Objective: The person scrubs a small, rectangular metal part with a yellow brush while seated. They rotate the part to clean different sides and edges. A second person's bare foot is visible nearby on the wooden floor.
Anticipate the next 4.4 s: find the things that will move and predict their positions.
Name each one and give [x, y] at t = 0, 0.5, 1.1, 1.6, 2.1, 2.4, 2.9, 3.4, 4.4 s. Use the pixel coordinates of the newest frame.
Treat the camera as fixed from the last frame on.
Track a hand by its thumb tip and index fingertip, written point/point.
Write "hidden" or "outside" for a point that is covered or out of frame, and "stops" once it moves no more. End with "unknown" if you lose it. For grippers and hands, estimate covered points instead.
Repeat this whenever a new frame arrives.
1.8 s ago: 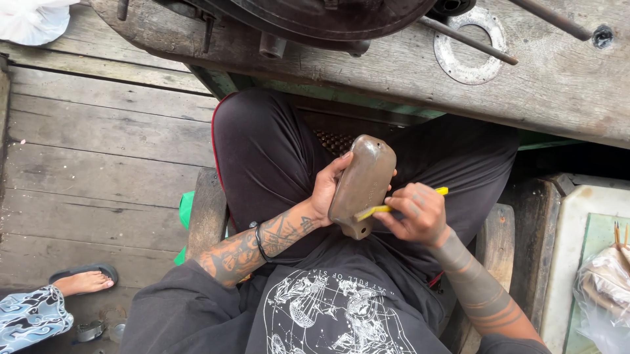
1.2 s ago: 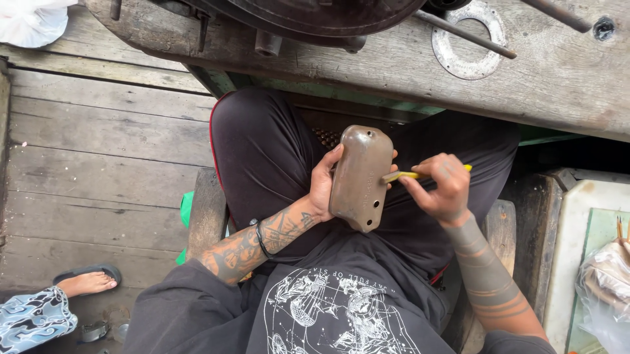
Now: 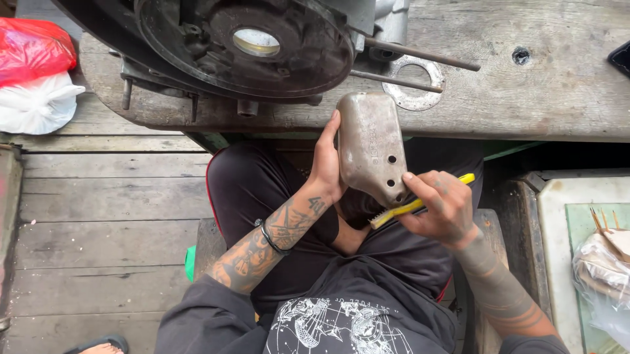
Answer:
brown rectangular metal cover: [372, 148] [372, 133] [366, 140] stops
yellow wire brush: [420, 203] [416, 192] [400, 214] [414, 200] [404, 161] [397, 171] [433, 141] [394, 167] [404, 157]
left hand: [342, 109]/[364, 114] [370, 193]/[360, 130] [362, 206]/[355, 161] [359, 195]/[362, 184] [356, 193]/[358, 182] stops
right hand: [390, 203]/[406, 174] [388, 186]/[400, 159] [371, 201]/[390, 178] [403, 196]/[399, 171] [374, 166]/[384, 166] [368, 171]/[377, 172] [403, 139]/[417, 138] [364, 169]/[373, 170] [371, 158]/[385, 164]

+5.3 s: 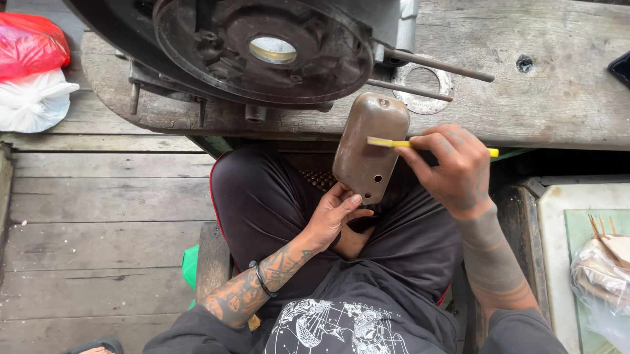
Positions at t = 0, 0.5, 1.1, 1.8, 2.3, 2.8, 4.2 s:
yellow wire brush: [431, 148] [395, 174] [412, 163] [405, 173] [432, 158] [407, 180] [419, 163]
left hand: [359, 196]/[361, 188] [361, 198]/[364, 189] [361, 198]/[364, 191] [362, 199]/[365, 190] [361, 199]/[363, 191] [359, 195]/[362, 184] [321, 161]/[327, 147]
right hand: [400, 145]/[414, 143] [366, 175]/[376, 174] [385, 160]/[397, 162] [374, 174]/[385, 174] [402, 157]/[417, 155] [379, 179]/[389, 182] [391, 156]/[405, 159]

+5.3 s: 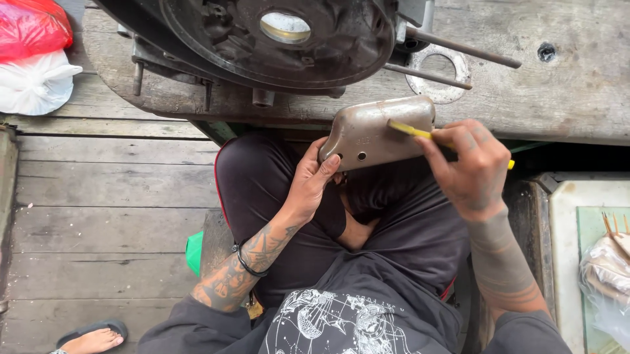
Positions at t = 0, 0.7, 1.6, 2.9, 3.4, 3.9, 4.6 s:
brown rectangular metal cover: [378, 133] [379, 135] [381, 137] [382, 150] [387, 145] stops
yellow wire brush: [449, 144] [455, 142] [456, 139] [464, 127] [474, 136] [429, 215] [429, 214]
left hand: [335, 156]/[338, 139] [336, 157]/[337, 141] [342, 161]/[340, 144] [349, 170]/[340, 148] stops
right hand: [420, 135]/[437, 137] [427, 131]/[442, 133] [426, 131]/[438, 131] [433, 126]/[442, 123] [476, 133]/[477, 133] [412, 219]/[405, 199] [411, 210]/[418, 202]

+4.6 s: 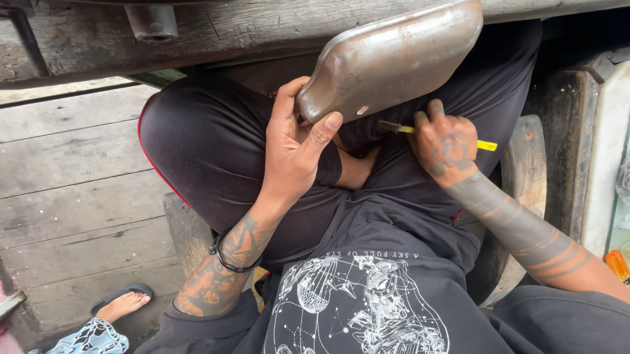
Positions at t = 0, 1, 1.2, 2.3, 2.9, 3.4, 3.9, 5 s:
brown rectangular metal cover: [392, 62] [386, 64] [384, 63] [404, 84] [389, 80] [392, 93] [383, 108] [373, 66]
yellow wire brush: [437, 136] [484, 178] outside [515, 73] [554, 42] [515, 55] [525, 111] [555, 61]
left hand: [335, 114]/[318, 85] [332, 115]/[315, 83] [331, 114]/[313, 82] [356, 142]/[338, 114] [346, 127]/[326, 103] [356, 140]/[337, 118] [363, 136]/[345, 116] [316, 113]/[300, 88]
right hand: [415, 134]/[423, 122] [464, 170]/[458, 182] outside [511, 77]/[508, 45] [495, 22]/[499, 19] [477, 44]/[470, 44] [505, 96]/[498, 93] [511, 40]/[507, 34]

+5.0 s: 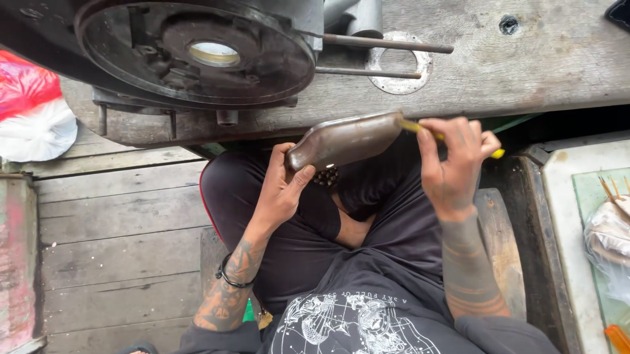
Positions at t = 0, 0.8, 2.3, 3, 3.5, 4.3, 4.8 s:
brown rectangular metal cover: [346, 141] [336, 143] [332, 126] [341, 129] [346, 136] [347, 153] [346, 154]
yellow wire brush: [450, 138] [395, 142] [416, 132] [425, 137] [433, 137] [417, 140] [399, 146]
left hand: [310, 166]/[302, 152] [308, 161]/[302, 149] [286, 151]/[289, 142] [310, 160]/[305, 147] [321, 171]/[309, 161] [328, 181]/[313, 172] [328, 182]/[314, 171]
right hand: [420, 126]/[421, 124] [356, 143]/[358, 139] [399, 126]/[398, 122] [395, 128]/[400, 132] [401, 128]/[405, 127] [381, 133]/[388, 130] [362, 144]/[370, 140]

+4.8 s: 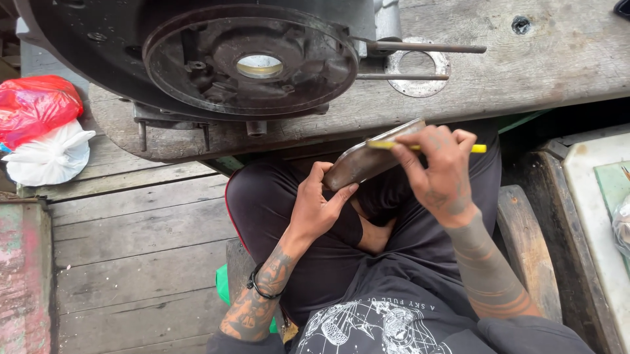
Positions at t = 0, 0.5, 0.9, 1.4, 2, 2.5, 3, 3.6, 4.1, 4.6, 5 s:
yellow wire brush: [426, 147] [421, 149] [432, 142] [416, 149] [415, 149] [449, 135] [433, 136] [422, 130] [396, 153] [410, 134] [410, 133]
left hand: [355, 186]/[339, 177] [355, 186]/[340, 176] [354, 186]/[340, 174] [355, 185]/[338, 173] [355, 186]/[340, 174] [355, 187]/[339, 179] [354, 189]/[336, 181] [347, 190]/[324, 187] [349, 189]/[325, 185] stops
right hand: [389, 147]/[396, 143] [385, 146]/[392, 143] [400, 136]/[407, 133] [382, 148]/[388, 143] [380, 144]/[385, 142] [421, 124]/[425, 123] [420, 119]/[421, 117] [408, 118]/[410, 112] [380, 145]/[383, 140] [396, 125]/[401, 124] [395, 125]/[400, 125]

